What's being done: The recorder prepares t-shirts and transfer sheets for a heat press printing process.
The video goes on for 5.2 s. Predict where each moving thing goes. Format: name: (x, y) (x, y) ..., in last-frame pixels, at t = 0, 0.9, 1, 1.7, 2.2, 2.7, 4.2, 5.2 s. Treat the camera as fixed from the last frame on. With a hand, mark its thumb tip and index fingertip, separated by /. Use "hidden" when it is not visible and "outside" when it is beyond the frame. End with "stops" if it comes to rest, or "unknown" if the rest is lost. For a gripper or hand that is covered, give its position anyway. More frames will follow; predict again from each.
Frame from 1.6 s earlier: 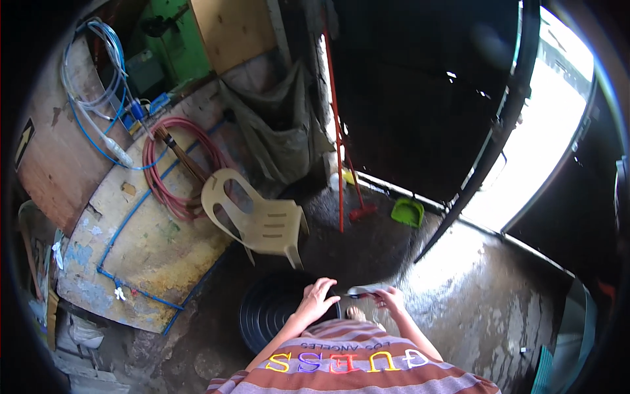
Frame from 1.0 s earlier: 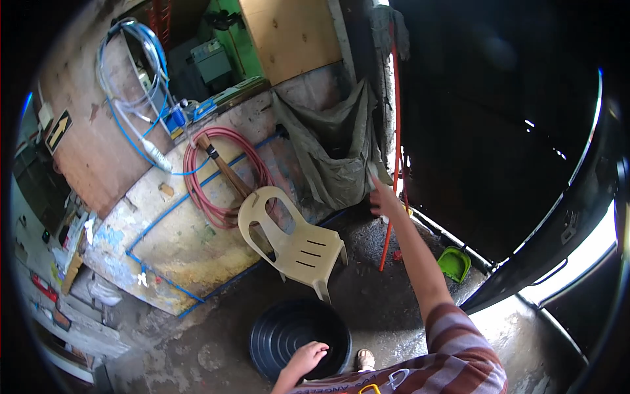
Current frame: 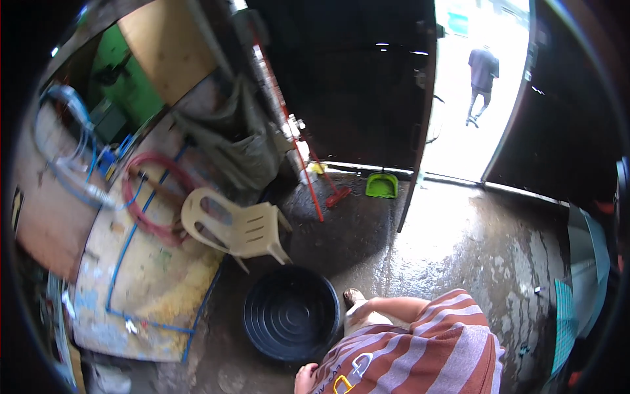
left hand: (316, 367)/(314, 362) outside outside outside outside outside unknown
right hand: (355, 324)/(359, 316) (308, 384)/(304, 388) (304, 391)/outside outside outside outside outside unknown

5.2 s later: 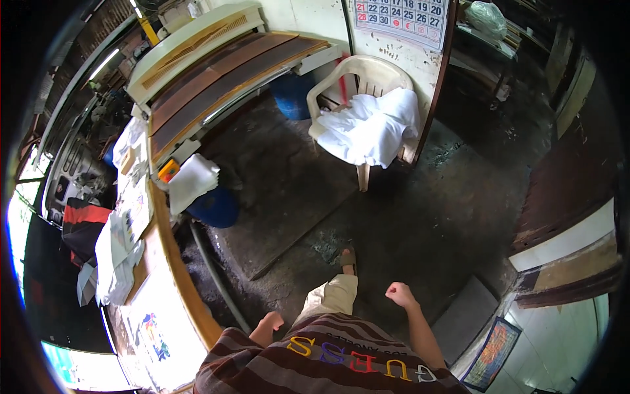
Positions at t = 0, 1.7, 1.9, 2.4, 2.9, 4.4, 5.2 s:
white t-shirt fabric panel: hidden (367, 112) (366, 110) (365, 114) (373, 108) (315, 184) (264, 192)
white t-shirt fabric panel: hidden hidden hidden hidden (377, 108) (325, 190) (302, 122)
left hand: (278, 328)/(277, 329) (385, 123)/(376, 119) (378, 116)/(375, 115) (377, 112)/(373, 111) (365, 72)/(360, 72) (307, 160)/(313, 164) (219, 265)/(221, 251)
right hand: (385, 293)/(388, 291) (382, 115)/(382, 118) (382, 112)/(382, 115) (378, 108)/(377, 109) (370, 82)/(365, 85) (313, 156)/(312, 156) (326, 80)/(319, 82)

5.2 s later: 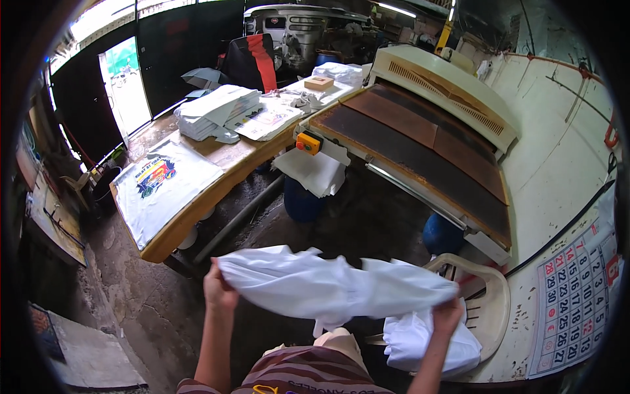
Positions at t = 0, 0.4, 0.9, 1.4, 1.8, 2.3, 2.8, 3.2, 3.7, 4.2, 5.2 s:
white t-shirt fabric panel: (300, 283) (289, 284) (339, 158) (322, 107) (366, 116) (356, 139) (357, 135) (377, 105) (409, 128) (412, 141) (368, 84)
white t-shirt fabric panel: (399, 289) (440, 304) (486, 222) (477, 183) stops
left hand: (212, 258)/(225, 258) (169, 232)/(183, 229) (294, 102)/(296, 102) (342, 59)/(332, 56) (353, 75)/(352, 65) (325, 141)/(319, 139) (325, 124)/(325, 129) (331, 67)/(334, 72) (362, 123)/(360, 128) (376, 135)/(372, 137) (306, 52)/(310, 52)
right hand: (457, 294)/(452, 288) (530, 308)/(527, 303) (505, 164)/(507, 163) (343, 156)/(338, 146) (402, 120)/(396, 124) (397, 160)/(398, 161) (393, 162)/(395, 162) (444, 123)/(441, 123) (450, 92)/(448, 91) (462, 108)/(460, 109) (446, 107)/(446, 106)

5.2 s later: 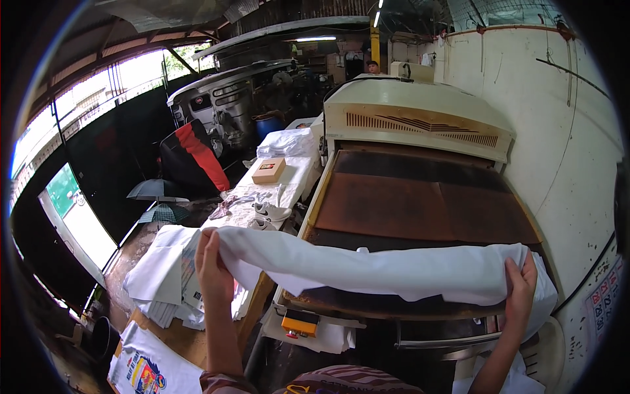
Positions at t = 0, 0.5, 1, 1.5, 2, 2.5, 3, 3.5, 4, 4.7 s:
white t-shirt fabric panel: (369, 269) (377, 320) (377, 291) (394, 227) (374, 133) (378, 209) (379, 214) (380, 226) stops
left hand: (216, 238)/(223, 233) (211, 258)/(213, 260) (198, 248)/(194, 206) (285, 157)/(292, 145) (301, 120)/(296, 102) (322, 216)/(320, 207) (313, 235)/(316, 232) (307, 252)/(310, 249) (307, 258)/(309, 253) (280, 271)/(281, 267)
right hand: (515, 255)/(512, 249) (540, 272)/(539, 256) (572, 245)/(562, 238) (508, 155)/(501, 159) (477, 139)/(472, 138) (448, 210)/(449, 216) (449, 246)/(453, 247) (458, 258)/(461, 262) (458, 266)/(461, 269) (460, 275)/(461, 278)

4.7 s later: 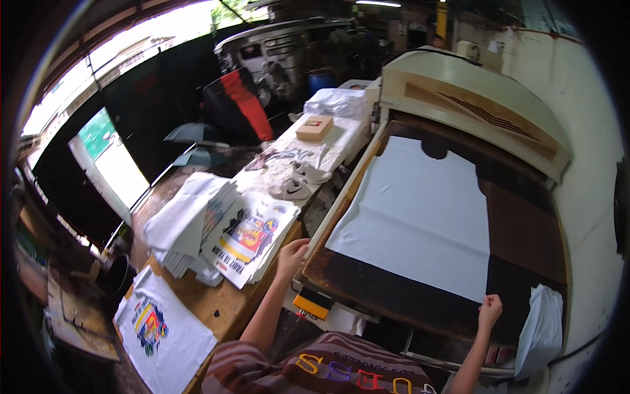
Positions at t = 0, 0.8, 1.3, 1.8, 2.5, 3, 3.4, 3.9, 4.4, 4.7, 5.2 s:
white t-shirt fabric panel: (539, 330) (539, 330) (539, 330) (539, 330) (539, 330) (553, 349) (513, 353) (455, 348) (457, 343) (456, 353) (499, 340)
left hand: (305, 247)/(307, 242) (331, 339)/(327, 343) (334, 348)/(329, 354) (376, 367)/(364, 373) (507, 354)/(503, 360) (569, 341)/(570, 340) (579, 309)/(582, 313) (510, 307)/(516, 304) (431, 340)/(429, 338) (428, 332)/(422, 319) (475, 295)/(477, 270)
right hand: (486, 296)/(486, 299) (325, 341)/(307, 344) (305, 363)/(307, 361) (349, 370)/(351, 372) outside outside (543, 293)/(542, 289) (472, 389)/(469, 380) (499, 388)/(507, 369) (532, 386)/(542, 368) unknown

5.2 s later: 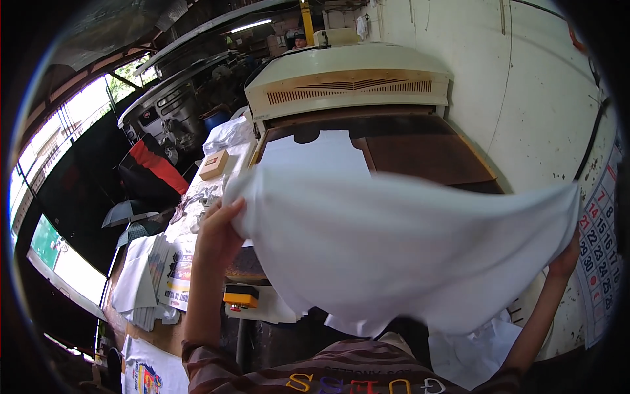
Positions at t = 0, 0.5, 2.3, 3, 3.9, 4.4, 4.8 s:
white t-shirt fabric panel: (394, 251) (430, 189) (427, 169) (435, 177) (415, 177) stops
left hand: (238, 201)/(256, 189) (311, 135)/(310, 135) (383, 181)/(374, 176) (395, 216)/(395, 217) (270, 252)/(269, 248) (200, 311)/(198, 310) (195, 302)/(197, 302)
right hand: (571, 225)/(566, 209) (571, 175)/(563, 162) (482, 164)/(483, 169) (501, 196)/(506, 199) (464, 199)/(464, 195) (385, 233)/(384, 230) (359, 231)/(358, 228)

